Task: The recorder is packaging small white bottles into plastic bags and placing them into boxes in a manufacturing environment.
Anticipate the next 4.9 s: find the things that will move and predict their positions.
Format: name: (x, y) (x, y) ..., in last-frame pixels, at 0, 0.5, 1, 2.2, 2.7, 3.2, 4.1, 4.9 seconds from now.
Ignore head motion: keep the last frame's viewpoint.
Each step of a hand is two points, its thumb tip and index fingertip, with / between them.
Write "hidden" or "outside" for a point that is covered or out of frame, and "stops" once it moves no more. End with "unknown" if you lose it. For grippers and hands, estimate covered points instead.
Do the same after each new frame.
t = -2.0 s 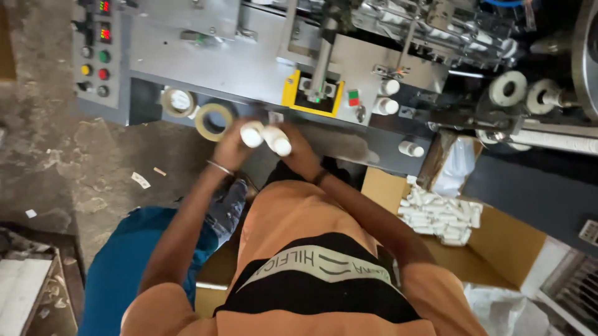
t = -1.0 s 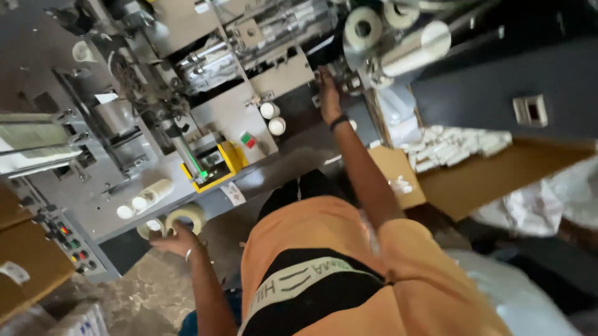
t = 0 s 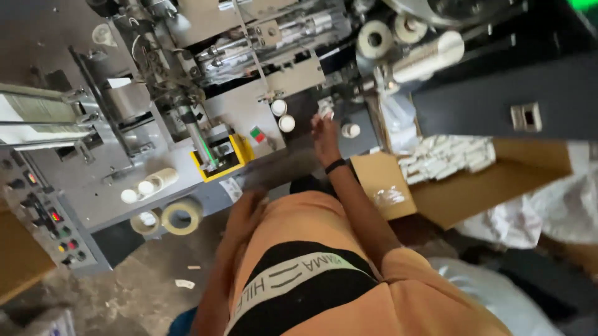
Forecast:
stack of small white cups: hidden hidden hidden hidden hidden hidden (535, 195) (209, 278)
crumpled white cup: (325, 109) (306, 226) (300, 223) (467, 203) hidden hidden hidden hidden
left hand: (265, 198)/(261, 189) (300, 239)/(303, 222) (297, 221)/(299, 208) (338, 225)/(333, 229) (306, 253)/(300, 255) (375, 226)/(371, 225) (337, 296)/(322, 271) (210, 332)/(207, 300)
right hand: (333, 112)/(323, 112) (311, 226)/(300, 213) (308, 219)/(305, 211) (467, 208)/(464, 207) unknown

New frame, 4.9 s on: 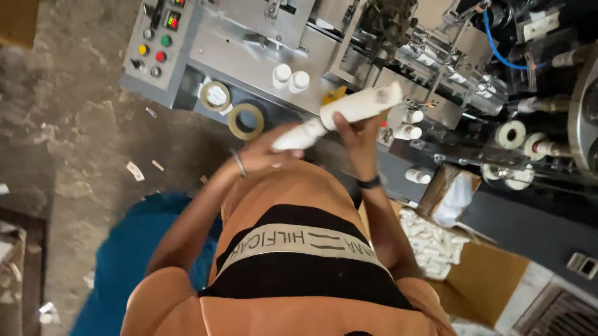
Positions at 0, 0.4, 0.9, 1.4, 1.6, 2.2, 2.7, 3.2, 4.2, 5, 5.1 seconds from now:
stack of small white cups: (361, 105) (321, 70) (311, 58) (309, 65) stops
stack of small white cups: (299, 136) (238, 53) (255, 36) (283, 74) (354, 121) (442, 173) (424, 159) (343, 109) (312, 63) stops
stack of small white cups: (418, 176) (418, 176) (418, 176) (418, 176) (418, 176) (407, 166) (356, 152) (289, 123) (341, 142) (381, 113) (366, 118)
left hand: (297, 157)/(304, 130) (246, 76)/(242, 55) (263, 53)/(256, 39) (279, 86)/(282, 65) (320, 137)/(342, 107) (332, 165)/(334, 150) (364, 158)/(363, 142) (297, 116)/(301, 118) (309, 147)/(323, 114) (324, 154)/(322, 139) (338, 132)/(335, 118)
right hand: (336, 119)/(366, 94) (311, 77)/(329, 63) (295, 62)/(310, 53) (308, 92)/(309, 81) (337, 122)/(340, 114) (430, 167)/(444, 181) (393, 162)/(397, 152) (316, 121)/(329, 102) (339, 135)/(332, 133) (387, 111)/(410, 103) (375, 115)/(394, 106)

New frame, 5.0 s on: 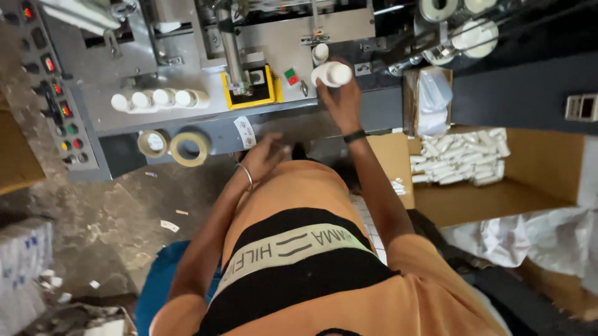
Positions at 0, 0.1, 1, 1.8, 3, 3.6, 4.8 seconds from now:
stack of small white cups: (332, 75) (317, 90) (266, 98) (264, 97) (196, 121) stops
short stack of white cups: hidden hidden (210, 145) (245, 126) (309, 81) (345, 84) (345, 84)
left hand: (287, 157)/(280, 142) (276, 136)/(272, 120) (209, 142)/(211, 136) (231, 118)/(234, 119) (269, 155)/(269, 153) (316, 157)/(311, 152) (359, 149)/(351, 145)
right hand: (316, 83)/(334, 60) (301, 98)/(316, 76) (238, 114)/(247, 96) (234, 118)/(243, 101) (305, 84)/(317, 66) (438, 105)/(442, 102) (444, 98)/(443, 96)

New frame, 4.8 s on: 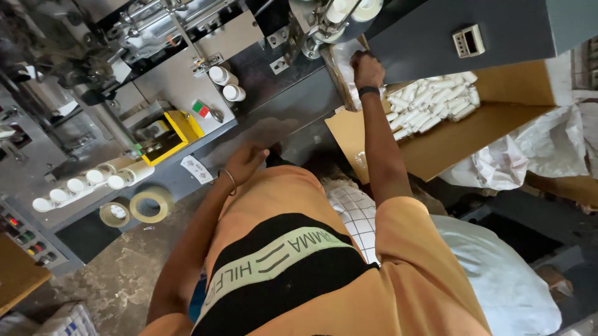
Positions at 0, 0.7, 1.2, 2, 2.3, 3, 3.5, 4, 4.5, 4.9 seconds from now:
stack of small white cups: (130, 175) (130, 175) (130, 175) (130, 175) (130, 175) (130, 175) (130, 175) (185, 149) (213, 184) (189, 195)
clear plastic bag: hidden (357, 68) (304, 119) (154, 200) (124, 218) (85, 230) (112, 208) (167, 170) (173, 205) (170, 214)
left hand: (266, 154)/(262, 150) (268, 152)/(263, 145) (288, 118)/(297, 119) (134, 215)/(130, 187) (109, 237)/(118, 226) (99, 236)/(102, 232) (138, 213)/(141, 210) (164, 188)/(167, 173) (154, 217)/(150, 209) (162, 192)/(164, 181)
right hand: (355, 63)/(354, 61) (350, 67)/(353, 64) (305, 121)/(308, 110) (147, 183)/(158, 180) (120, 194)/(133, 191) (102, 243)/(108, 233) (135, 228)/(143, 215) (184, 178)/(183, 165) (111, 250)/(108, 243) (154, 214)/(152, 196)

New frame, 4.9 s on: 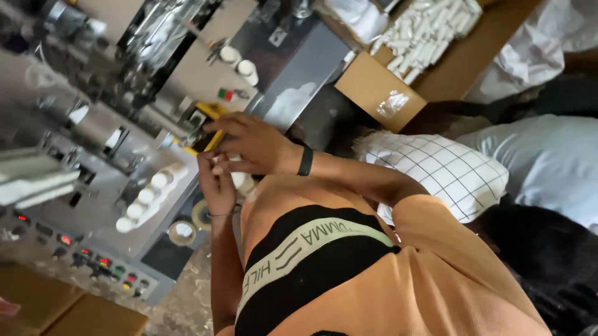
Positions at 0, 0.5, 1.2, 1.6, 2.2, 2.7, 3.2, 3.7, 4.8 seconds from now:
stack of small white cups: (168, 176) (168, 176) (168, 176) (168, 176) (168, 176) (168, 176) (168, 176) (168, 176) (222, 175)
clear plastic bag: hidden hidden outside outside (261, 160) (199, 204) (171, 229) (201, 205) (219, 180)
left hand: (221, 158)/(218, 150) (313, 125)/(305, 110) (324, 123)/(311, 120) (330, 90)/(326, 85) (261, 166)/(257, 155) (201, 212)/(206, 207) (169, 241)/(166, 244) (213, 205)/(217, 199) (209, 189)/(196, 180)
right hand: (226, 170)/(218, 153) (381, 63)/(382, 59) outside (353, 27)/(350, 26) (257, 145)/(253, 129) (203, 225)/(191, 191) (204, 201)/(194, 196) (212, 218)/(205, 221) (205, 232)/(188, 235)

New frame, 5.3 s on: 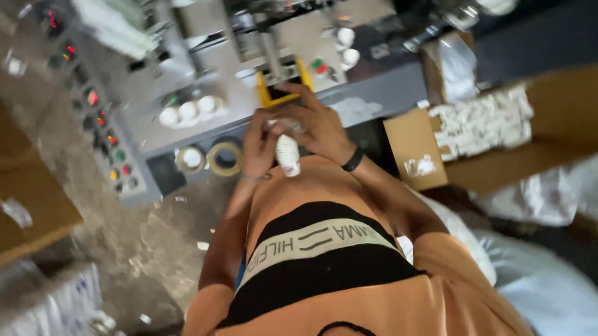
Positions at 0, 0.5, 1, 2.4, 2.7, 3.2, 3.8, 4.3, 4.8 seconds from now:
stack of small white cups: (210, 105) (210, 105) (210, 105) (225, 84) (237, 116) (281, 135) (350, 116) (505, 126) hidden
clear plastic bag: hidden (383, 114) (337, 98) (230, 99) (237, 119) (272, 130) (345, 113) (505, 126) hidden
left hand: (280, 128)/(279, 117) (352, 146)/(348, 122) (322, 115)/(323, 120) (244, 110)/(239, 95) (234, 135)/(223, 129) (254, 117)/(258, 103) (360, 85)/(359, 72) (398, 131)/(402, 116) (393, 128)/(390, 112)
right hand: (283, 127)/(282, 113) (400, 125)/(403, 108) (368, 92)/(374, 77) (241, 79)/(223, 68) (245, 127)/(245, 123) (271, 111)/(270, 92) (367, 85)/(365, 84) (449, 116)/(453, 106) (472, 55)/(475, 55)

